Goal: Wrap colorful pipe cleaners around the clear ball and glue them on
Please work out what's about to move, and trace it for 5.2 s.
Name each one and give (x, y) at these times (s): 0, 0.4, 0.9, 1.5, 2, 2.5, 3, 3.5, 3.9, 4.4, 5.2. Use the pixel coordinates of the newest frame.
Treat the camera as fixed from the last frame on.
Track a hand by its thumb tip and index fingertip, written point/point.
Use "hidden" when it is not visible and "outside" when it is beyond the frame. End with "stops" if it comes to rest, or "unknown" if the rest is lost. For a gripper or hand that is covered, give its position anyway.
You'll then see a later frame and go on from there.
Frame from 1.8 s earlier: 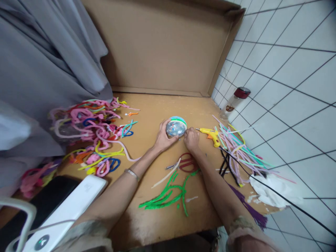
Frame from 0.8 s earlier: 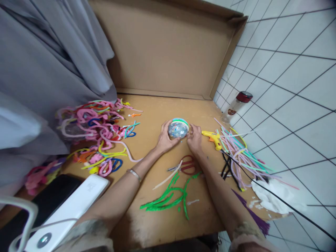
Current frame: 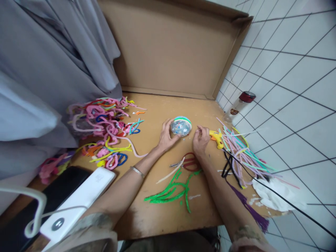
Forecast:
long pale pink pipe cleaner: (130, 142) (130, 142) (130, 142) (130, 142) (130, 142) (136, 154) (138, 137) (155, 136) (159, 135) (166, 127) (167, 147)
green pipe cleaner: (171, 183) (171, 183) (171, 183) (161, 181) (178, 145) (184, 185) stops
left hand: (180, 135)/(174, 120) (174, 131)/(173, 124) (166, 130)/(170, 130) (166, 129)/(169, 130) (166, 130)/(168, 130) (147, 154)/(146, 152) (161, 145)/(161, 148) (185, 142)/(186, 141) (181, 140)/(183, 143) (155, 127)/(153, 131) (170, 116)/(174, 115)
right hand: (198, 131)/(195, 126) (190, 139)/(186, 140) (169, 164)/(168, 164) (168, 182)/(170, 182) (179, 151)/(179, 153) (180, 159)/(176, 158) (179, 150)/(175, 147) (185, 141)/(184, 143) (193, 139)/(192, 142) (211, 132)/(213, 137) (196, 136)/(197, 141)

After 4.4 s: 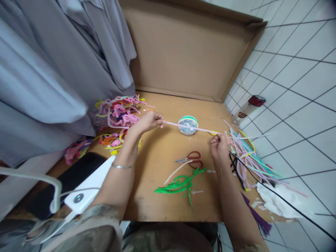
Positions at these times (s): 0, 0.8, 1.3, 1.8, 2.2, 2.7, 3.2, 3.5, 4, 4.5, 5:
long pale pink pipe cleaner: (174, 125) (174, 142) (175, 132) (174, 133) (185, 128) (180, 122) (177, 118) (177, 118) (176, 115) (176, 120) (179, 121)
left hand: (165, 124)/(162, 127) (181, 113)/(184, 112) (192, 130)/(189, 135) (192, 134)/(187, 139) (184, 126)/(181, 130) (179, 120)/(175, 124) (174, 117)/(171, 121) (175, 118)/(173, 122) (172, 115)/(172, 118) (172, 122)/(174, 123) (174, 122)/(177, 122)
right hand: (217, 132)/(219, 137) (202, 134)/(203, 140) (199, 135)/(200, 140) (197, 139)/(191, 138) (203, 135)/(200, 138) (207, 134)/(204, 136) (211, 133)/(207, 135) (210, 133)/(207, 133) (205, 127)/(202, 127) (202, 128)/(200, 128) (201, 128)/(199, 127)

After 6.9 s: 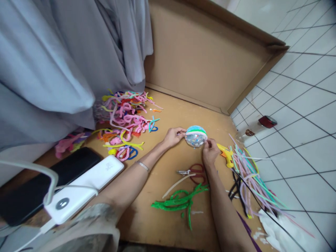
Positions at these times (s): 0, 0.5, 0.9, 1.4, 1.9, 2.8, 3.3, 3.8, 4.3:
left hand: (185, 135)/(188, 133) (183, 133)/(184, 132) (183, 133)/(182, 132) (183, 133)/(182, 132) (184, 132)/(182, 132) (183, 133)/(185, 133) (181, 131)/(183, 132) (179, 130)/(180, 131) (179, 131)/(180, 131)
right hand: (206, 142)/(204, 141) (205, 141)/(200, 138) (203, 140)/(199, 137) (203, 137)/(201, 137) (203, 137)/(202, 138) (202, 138)/(204, 138) (200, 139)/(201, 136) (199, 140)/(199, 139) (199, 140)/(199, 140)

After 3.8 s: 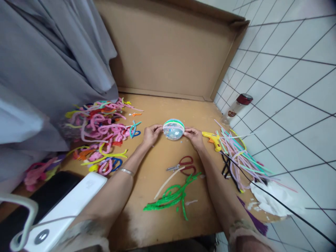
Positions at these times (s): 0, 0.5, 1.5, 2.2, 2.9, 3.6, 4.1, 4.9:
left hand: (162, 128)/(164, 128) (162, 128)/(164, 128) (164, 131)/(166, 131) (163, 131)/(165, 132) (168, 133)/(166, 121) (170, 128)/(169, 129) stops
right hand: (183, 133)/(184, 132) (183, 132)/(184, 132) (184, 133)/(185, 133) (184, 132)/(185, 133) (184, 132)/(185, 133) (183, 134)/(184, 135) (196, 126)/(191, 124) (181, 129)/(178, 132)

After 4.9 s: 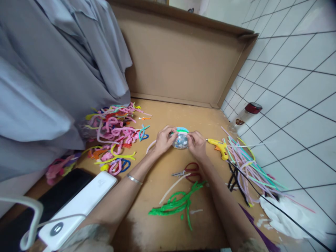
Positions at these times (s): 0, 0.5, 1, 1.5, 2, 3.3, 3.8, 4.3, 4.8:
right hand: (188, 136)/(185, 138) (189, 135)/(188, 136) (185, 134)/(183, 135) (183, 139)/(185, 140) stops

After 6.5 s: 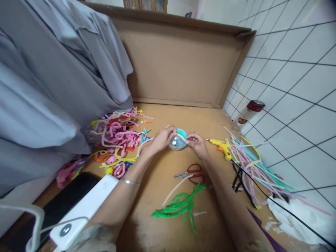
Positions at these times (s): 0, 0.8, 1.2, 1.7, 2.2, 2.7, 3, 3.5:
left hand: (176, 133)/(175, 136) (177, 136)/(174, 133) (179, 138)/(177, 134) (182, 139)/(181, 135) (179, 137)/(178, 134) stops
right hand: (185, 142)/(186, 139) (185, 143)/(188, 139) (182, 139)/(186, 130) (182, 141)/(183, 127) (187, 142)/(186, 129) (187, 141)/(187, 130) stops

